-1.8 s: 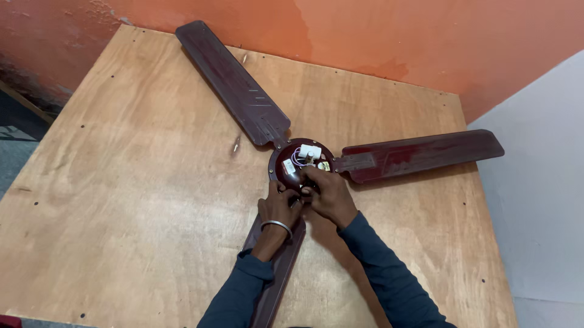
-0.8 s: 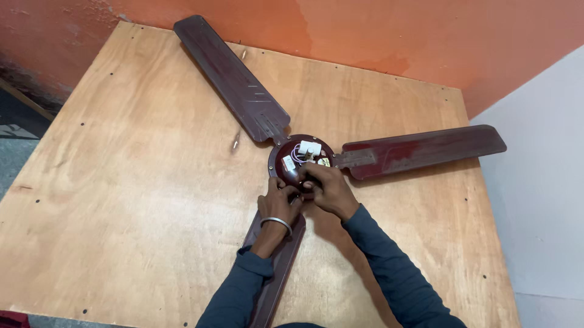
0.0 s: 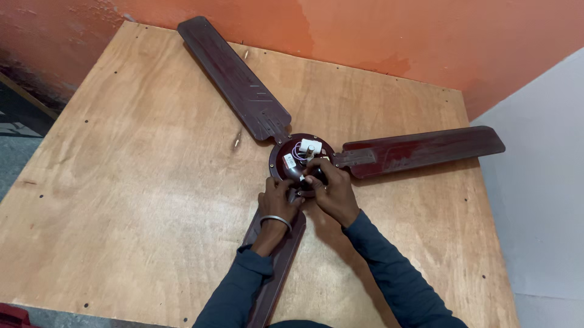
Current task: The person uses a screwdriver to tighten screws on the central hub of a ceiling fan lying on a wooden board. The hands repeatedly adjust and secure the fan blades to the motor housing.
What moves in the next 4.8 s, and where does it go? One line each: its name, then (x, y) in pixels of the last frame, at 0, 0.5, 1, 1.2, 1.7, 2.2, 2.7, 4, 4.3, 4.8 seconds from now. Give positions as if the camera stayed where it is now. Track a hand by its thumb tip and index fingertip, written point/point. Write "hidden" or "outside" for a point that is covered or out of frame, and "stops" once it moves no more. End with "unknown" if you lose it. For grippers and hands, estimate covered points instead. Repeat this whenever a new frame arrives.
black-handled screwdriver: (314, 175) (310, 174) (306, 174) (306, 175) (301, 172) (295, 173) (292, 172) (291, 179) (292, 183) (292, 177)
right hand: (308, 175)/(309, 166) (303, 173)/(304, 163) (303, 172)/(299, 160) (300, 173)/(297, 163) (291, 170)/(294, 154) (289, 176)/(283, 151) (287, 171)/(287, 144) (290, 179)/(275, 156) (292, 179)/(281, 170) (284, 173)/(286, 157)

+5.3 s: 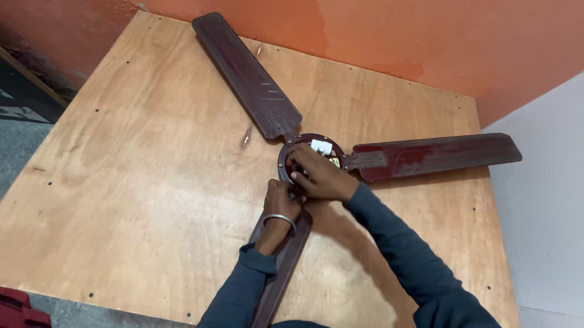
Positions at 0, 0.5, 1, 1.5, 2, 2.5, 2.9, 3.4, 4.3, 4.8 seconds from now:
black-handled screwdriver: (297, 176) (303, 177) (301, 181) (301, 183) (331, 170) (355, 177) (354, 180) (352, 179) (349, 178) (351, 174)
left hand: (303, 198)/(290, 189) (310, 233)/(290, 184) (309, 230)/(292, 186) (309, 232)/(291, 188) (308, 233)/(292, 187) (310, 226)/(292, 186) (318, 221)/(306, 182) (328, 207)/(332, 183) (329, 197)/(340, 183) (330, 197)/(340, 182)
right hand: (292, 175)/(289, 163) (306, 179)/(298, 174) (300, 181)/(299, 173) (302, 177)/(299, 171) (328, 169)/(329, 164) (354, 176)/(356, 169) (355, 177)/(356, 173) (350, 181)/(348, 173) (361, 180)/(347, 176) (360, 178)/(352, 172)

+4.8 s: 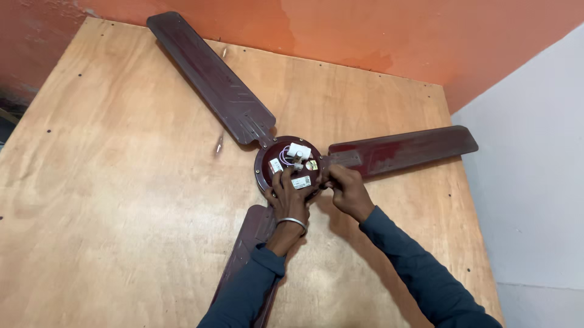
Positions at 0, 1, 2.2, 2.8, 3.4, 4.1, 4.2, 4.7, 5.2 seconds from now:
black-handled screwdriver: (327, 179) (346, 155) (342, 156) (341, 154) (342, 154) (337, 153) (337, 154) (339, 153) (335, 155)
left hand: (307, 203)/(317, 187) (305, 201)/(317, 186) (318, 193)/(318, 171) (317, 187)/(320, 166) (323, 181)/(321, 168) (319, 173)/(320, 159) (319, 165)/(319, 159) (324, 169)/(318, 141) (325, 168)/(319, 145)
right hand: (335, 183)/(327, 178) (350, 153)/(348, 148) (341, 155)/(340, 144) (344, 149)/(343, 142) (347, 150)/(342, 144) (330, 155)/(334, 140) (333, 152)/(333, 134) (343, 154)/(339, 147) (337, 154)/(333, 145)

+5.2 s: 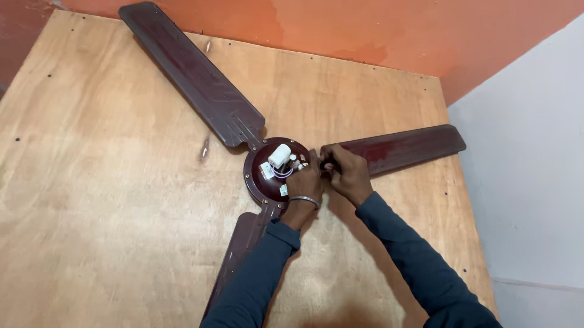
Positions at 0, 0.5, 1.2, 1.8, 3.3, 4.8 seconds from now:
black-handled screwdriver: (328, 163) (331, 164) (333, 148) (332, 148) (323, 149) (304, 130)
left hand: (319, 173)/(311, 149) (322, 171)/(308, 145) (318, 177)/(308, 146) (317, 173)/(314, 154) (316, 172)/(314, 158) (321, 179)/(318, 172)
right hand: (331, 161)/(327, 152) (335, 162)/(331, 153) (335, 147)/(335, 139) (327, 147)/(330, 135) (328, 147)/(323, 141) (303, 122)/(301, 115)

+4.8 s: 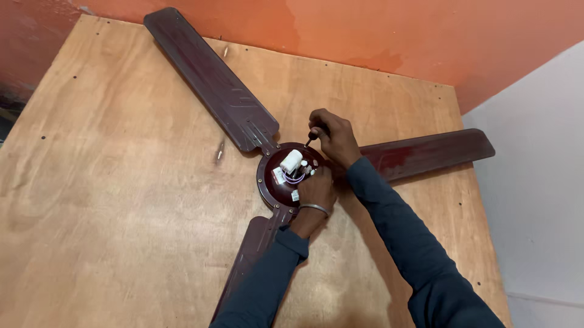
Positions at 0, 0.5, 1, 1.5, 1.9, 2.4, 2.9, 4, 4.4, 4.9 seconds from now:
black-handled screwdriver: (315, 135) (315, 132) (313, 135) (309, 140) (311, 138) (289, 138) (286, 140) (275, 134) (278, 136) (277, 139)
left hand: (331, 183)/(328, 177) (303, 136)/(301, 125) (300, 143)/(305, 142) (297, 145)/(303, 145) (282, 137)/(286, 128) (270, 161)/(271, 151) (271, 161)/(274, 153) (281, 159)/(271, 146) stops
right hand: (315, 127)/(313, 120) (317, 131)/(309, 123) (322, 130)/(315, 125) (317, 135)/(310, 129) (314, 133)/(311, 129) (294, 132)/(292, 126) (289, 135)/(287, 129) (280, 137)/(273, 128) (286, 131)/(280, 126) (283, 134)/(276, 128)

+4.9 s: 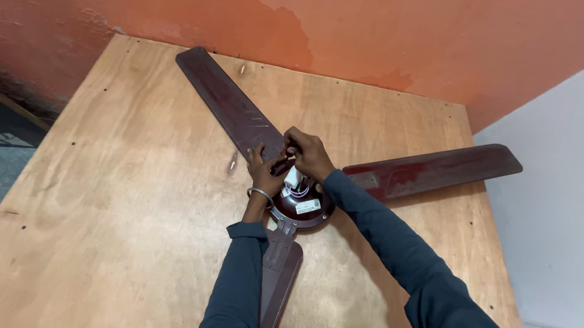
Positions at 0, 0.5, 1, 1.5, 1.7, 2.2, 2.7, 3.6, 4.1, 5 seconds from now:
black-handled screwdriver: (290, 152) (284, 164) (281, 161) (283, 161) (280, 165) (278, 167) (277, 169) (277, 173) (270, 190) (266, 193)
maroon three-blade ceiling fan: (301, 194) (299, 202) (299, 200) (300, 200) (300, 199) (300, 198) (298, 198) (297, 202) (294, 204) (293, 207)
left hand: (290, 170)/(284, 159) (285, 178)/(275, 170) (284, 180)/(273, 170) (284, 181)/(275, 170) (284, 181)/(275, 170) (284, 177)/(273, 165) (283, 177)/(273, 165) (260, 194)/(261, 182) (270, 214)/(264, 194) (277, 222)/(262, 202)
right hand: (296, 148)/(289, 142) (288, 162)/(282, 156) (286, 159)/(282, 152) (288, 160)/(283, 151) (274, 161)/(275, 144) (284, 159)/(267, 152) (285, 164)/(275, 155) (281, 171)/(277, 165) (275, 193)/(265, 185) (262, 195)/(246, 177)

